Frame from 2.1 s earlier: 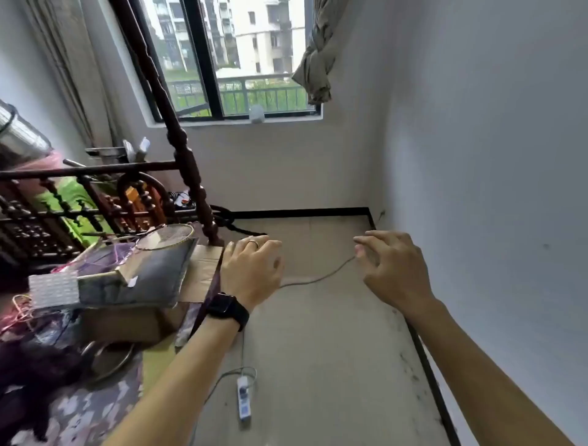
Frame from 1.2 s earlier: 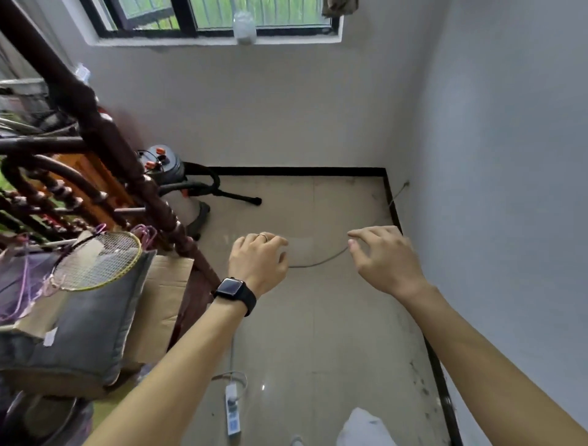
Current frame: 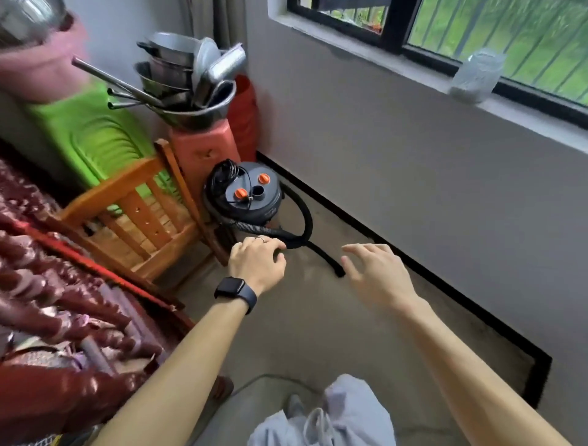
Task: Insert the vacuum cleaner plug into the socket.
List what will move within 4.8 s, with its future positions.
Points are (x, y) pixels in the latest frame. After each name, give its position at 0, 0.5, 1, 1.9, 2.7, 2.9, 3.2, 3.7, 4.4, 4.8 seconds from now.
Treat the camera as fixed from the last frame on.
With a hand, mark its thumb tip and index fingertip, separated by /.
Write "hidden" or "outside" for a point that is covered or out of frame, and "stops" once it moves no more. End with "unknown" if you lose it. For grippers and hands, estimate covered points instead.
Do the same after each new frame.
grey canister vacuum cleaner with orange knobs: (250, 198) (250, 198) (250, 198) (255, 200) (273, 238) (275, 256) (276, 280) (268, 308) (271, 316) (271, 314)
black power cord with plug: (224, 178) (224, 178) (224, 178) (224, 179) (242, 221) (242, 241) (241, 267) (237, 302) (236, 318) (238, 317)
black ribbed vacuum hose with brush nozzle: (294, 239) (294, 239) (294, 239) (277, 257) (311, 293) (317, 314) (322, 338) (326, 363) (331, 366) (327, 362)
left hand: (280, 253)/(283, 244) (258, 179)/(258, 177) (222, 179)/(213, 182) (224, 206)/(213, 204) (249, 260)/(230, 259) (251, 283)/(231, 283) (252, 315)/(229, 313) (250, 359)/(225, 357) (252, 370)/(229, 377) (263, 371)/(235, 373)
right hand: (345, 257)/(341, 249) (297, 168)/(294, 169) (247, 165)/(255, 163) (233, 176)/(244, 177) (255, 218)/(263, 214) (257, 237)/(266, 233) (256, 264)/(266, 257) (252, 298)/(261, 288) (251, 311)/(262, 299) (254, 306)/(261, 297)

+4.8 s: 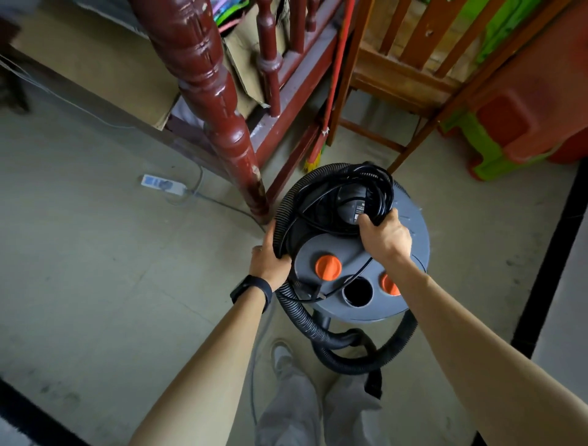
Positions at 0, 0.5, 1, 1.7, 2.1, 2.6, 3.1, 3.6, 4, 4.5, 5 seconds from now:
grey canister vacuum cleaner with orange knobs: (354, 246) (342, 291) (334, 311) (335, 306) stops
black power cord with plug: (342, 200) (316, 260) (299, 293) hidden hidden outside outside outside outside outside outside
black ribbed vacuum hose with brush nozzle: (312, 331) (311, 384) (293, 415) (166, 287) stops
left hand: (283, 255)/(275, 218) (269, 321)/(259, 311) (247, 346)/(237, 330) unknown
right hand: (364, 217)/(380, 225) (338, 279)/(349, 267) (335, 297)/(348, 288) outside/(209, 408) unknown

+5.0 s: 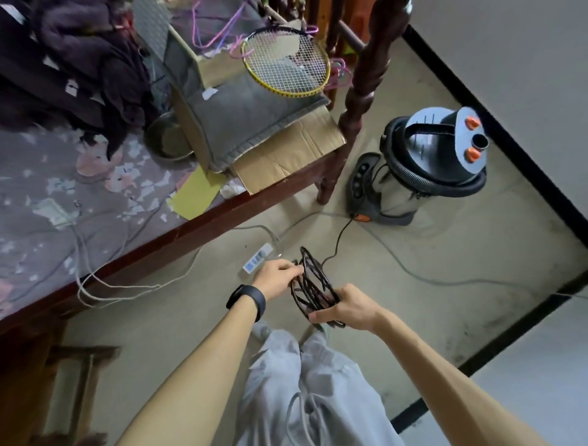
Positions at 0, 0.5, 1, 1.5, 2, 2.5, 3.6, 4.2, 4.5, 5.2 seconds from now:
black power cord with plug: (314, 287) (334, 243) (288, 250) (253, 234) (237, 222) (236, 228) (241, 226) stops
left hand: (302, 266)/(300, 278) (219, 257)/(228, 256) (230, 258)/(232, 259) (221, 248)/(221, 252) (220, 243)/(224, 249) (230, 247)/(230, 249) (232, 231)/(234, 235) (234, 237)/(228, 240) (258, 244)/(261, 235) (244, 255)/(245, 251)
right hand: (310, 319)/(327, 319) (371, 248)/(366, 262) (305, 237)/(301, 243) (253, 227)/(255, 229) (246, 242)/(249, 234) (251, 245)/(257, 253) (248, 252)/(253, 257) (264, 244)/(269, 242) (264, 243)/(266, 239) (257, 254)/(261, 246)

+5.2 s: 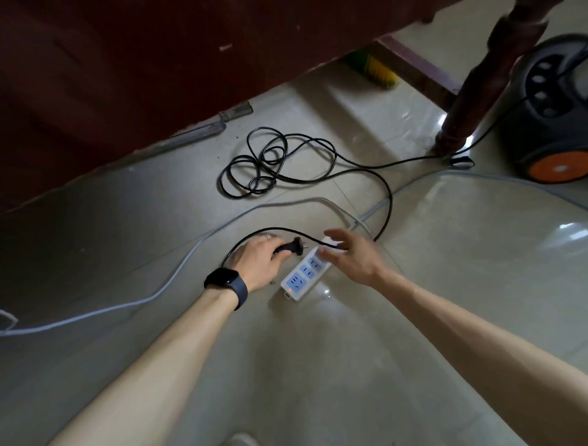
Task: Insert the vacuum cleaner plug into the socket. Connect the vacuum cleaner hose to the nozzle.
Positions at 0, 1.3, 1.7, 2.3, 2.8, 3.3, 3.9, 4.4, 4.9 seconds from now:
black power cord with plug: (280, 175) (279, 175) (279, 175) (278, 175) (277, 173) (278, 174) (362, 209) stops
white power strip with blue sockets: (310, 269) (314, 266) (315, 266) (316, 263) (286, 264) (277, 269) (329, 212) (329, 212) hidden
left hand: (287, 249)/(287, 243) (284, 273)/(272, 278) (289, 280)/(277, 277) (294, 278)/(290, 275) (260, 268)/(258, 268) (247, 276)/(245, 270) unknown
right hand: (319, 248)/(325, 233) (322, 277)/(327, 241) (322, 277)/(327, 241) (318, 276)/(327, 246) (303, 284)/(299, 248) (302, 293)/(288, 252) unknown

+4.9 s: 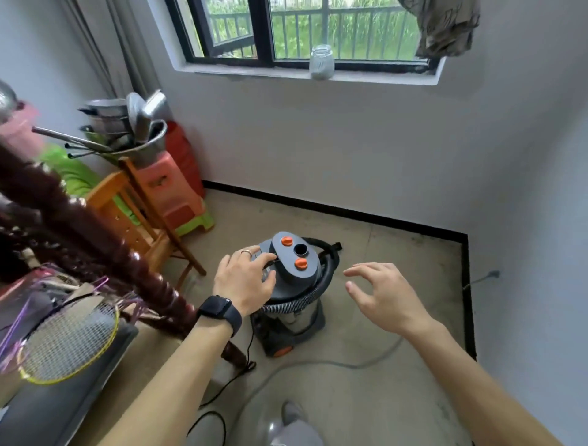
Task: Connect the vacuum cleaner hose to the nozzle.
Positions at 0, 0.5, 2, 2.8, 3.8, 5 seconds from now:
grey canister vacuum cleaner with orange knobs: (289, 285) (289, 285) (279, 247) (283, 218) stops
black ribbed vacuum hose with brush nozzle: (308, 299) (308, 299) (330, 258) (300, 222) (319, 249) (312, 101)
left hand: (272, 270)/(273, 254) (300, 218)/(301, 211) (314, 221)/(315, 230) (303, 202)/(301, 210) (304, 233)/(307, 230) (301, 139)/(299, 126)
right hand: (346, 284)/(343, 275) (349, 228)/(349, 225) (319, 246)/(323, 242) (321, 201)/(321, 218) (326, 243)/(324, 245) (295, 99)/(309, 100)

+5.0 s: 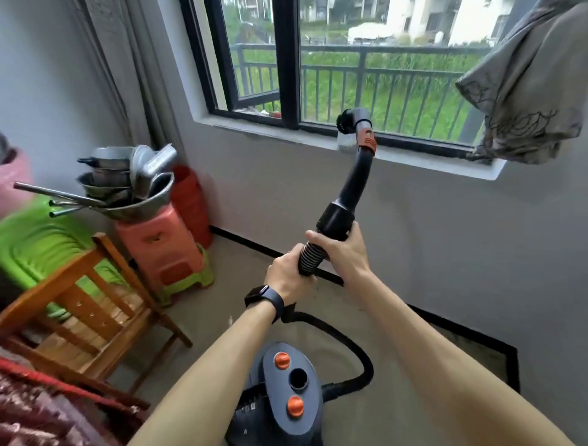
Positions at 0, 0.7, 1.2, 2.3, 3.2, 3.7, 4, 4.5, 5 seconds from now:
grey canister vacuum cleaner with orange knobs: (277, 397) (277, 397) (277, 397) (277, 397) (259, 381) (246, 401) stops
black ribbed vacuum hose with brush nozzle: (333, 225) (370, 253) (377, 249) (338, 283) (298, 347) (287, 362) (284, 359) stops
left hand: (311, 275)/(311, 254) (372, 298)/(364, 276) (378, 288)/(370, 277) (340, 305)/(329, 301) (266, 399)/(261, 404) (247, 412)/(240, 421) (259, 381)/(248, 390) (260, 366)/(258, 380) (262, 367)/(256, 378)
right hand: (306, 233)/(329, 224) (355, 229)/(367, 230) (368, 218)/(380, 214) (319, 269)/(325, 265) (277, 349)/(284, 346) (265, 361)/(274, 358) stops

